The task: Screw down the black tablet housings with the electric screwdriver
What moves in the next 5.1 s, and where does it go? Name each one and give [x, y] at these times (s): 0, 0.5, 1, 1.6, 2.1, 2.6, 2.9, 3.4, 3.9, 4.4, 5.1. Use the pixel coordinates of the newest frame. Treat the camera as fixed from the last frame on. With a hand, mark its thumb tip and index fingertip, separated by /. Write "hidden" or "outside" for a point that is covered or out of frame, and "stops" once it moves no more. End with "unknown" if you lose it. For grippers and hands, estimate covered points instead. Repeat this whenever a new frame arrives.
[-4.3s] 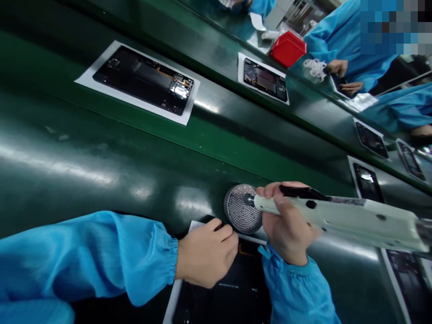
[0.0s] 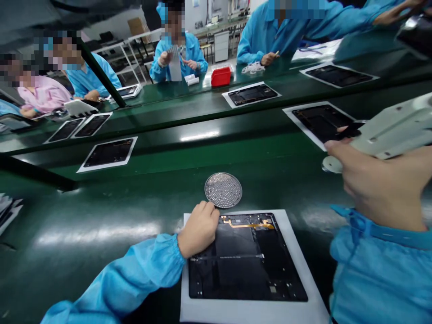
white electric screwdriver: [385, 133] hidden hidden outside outside outside [339, 154] [239, 157] [233, 161] [234, 161] [235, 186]
black tablet housing on white sheet: [243, 257] [202, 144] [192, 142] [177, 145] stops
black tablet housing on white sheet: [325, 121] [325, 121] [325, 121] [317, 125] [302, 116] [282, 257] [230, 263] stops
left hand: [211, 221]/[216, 224] [182, 120]/[182, 120] [227, 157]/[223, 154] [302, 156]/[299, 152] [298, 116]/[291, 118] [219, 228]/[226, 226] [196, 231]/[199, 234] [212, 220]/[214, 222] [215, 222]/[215, 227] [214, 221]/[214, 226] [218, 226]/[216, 227]

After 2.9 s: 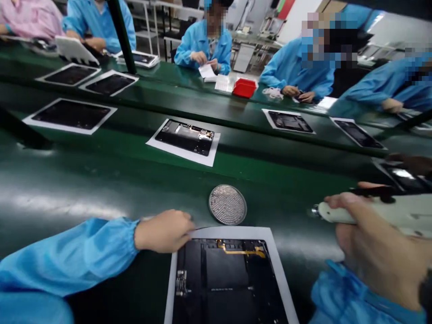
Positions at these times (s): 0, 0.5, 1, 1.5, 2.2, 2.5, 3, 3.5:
white electric screwdriver: [381, 212] [274, 178] [261, 179] [261, 180] [271, 212] [275, 228] [275, 230] [266, 229]
left hand: [188, 236]/[189, 239] [211, 230]/[210, 232] [211, 232]/[209, 237] [211, 231]/[208, 236] [212, 236]/[209, 237] [224, 236]/[220, 239] [227, 242]/[221, 244] [226, 244]/[223, 243]
right hand: [342, 188]/[362, 187] [236, 178]/[244, 172] [234, 180]/[240, 173] [234, 180]/[240, 174] [253, 209]/[257, 197] [245, 223]/[247, 209] [243, 227]/[243, 212] [241, 225]/[241, 210]

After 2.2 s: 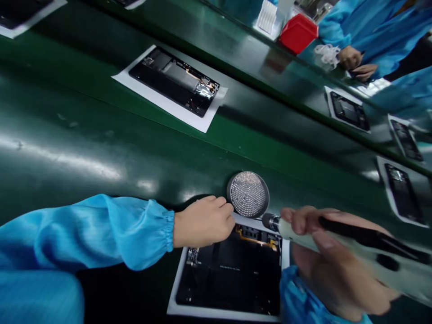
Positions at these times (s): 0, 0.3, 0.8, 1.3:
white electric screwdriver: [361, 252] [361, 275] [347, 268] [330, 261]
left hand: [222, 223]/[219, 224] [234, 224]/[228, 225] [237, 231]/[228, 230] [236, 234]/[230, 229]
right hand: [315, 231]/[333, 219] [293, 241]/[308, 231] [281, 239]/[292, 227] [277, 234]/[289, 223]

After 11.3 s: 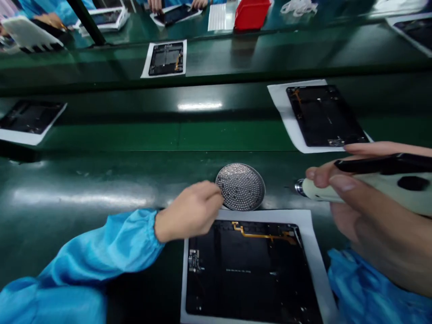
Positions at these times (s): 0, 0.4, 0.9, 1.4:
white electric screwdriver: [378, 184] [322, 177] [280, 152] [276, 153]
left hand: [220, 201]/[220, 205] [216, 219]/[218, 218] [220, 221]/[220, 223] [221, 222]/[220, 223]
right hand: [325, 172]/[349, 150] [264, 173]/[274, 156] [239, 159]/[244, 148] [235, 158]/[241, 151]

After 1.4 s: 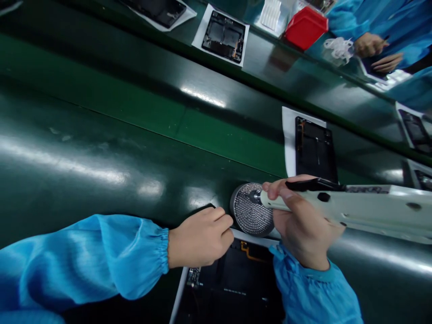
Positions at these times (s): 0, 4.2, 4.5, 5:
white electric screwdriver: [348, 206] outside [369, 213] [350, 206]
black tablet housing on white sheet: [316, 150] [244, 289] [230, 289] [230, 289]
left hand: [222, 238]/[221, 238] [221, 248]/[238, 237] [227, 252]/[222, 252] [231, 249]/[225, 250]
right hand: [279, 186]/[289, 181] [342, 209]/[363, 196] [289, 191]/[298, 183] [286, 188]/[294, 182]

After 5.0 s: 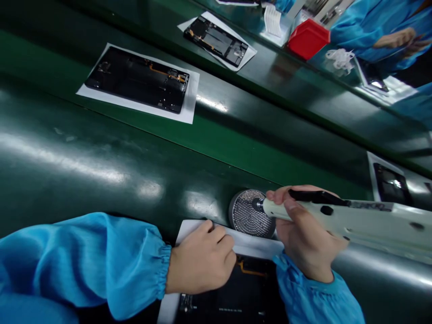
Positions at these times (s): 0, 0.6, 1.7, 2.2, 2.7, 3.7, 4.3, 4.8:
white electric screwdriver: [348, 219] [399, 309] [340, 313] [326, 301] [362, 264] [356, 222] [378, 234] [347, 312]
left hand: [228, 255]/[222, 256] [223, 245]/[219, 246] [236, 252]/[226, 251] [235, 255]/[227, 253] [234, 258]/[233, 249] [233, 269]/[234, 249] [232, 268]/[232, 248] [233, 260]/[230, 250]
right hand: [285, 197]/[293, 191] [358, 275]/[392, 269] [275, 268]/[287, 260] [270, 263]/[281, 260] [320, 246]/[346, 239] [288, 198]/[301, 192] [302, 206]/[317, 195] [268, 265]/[281, 254]

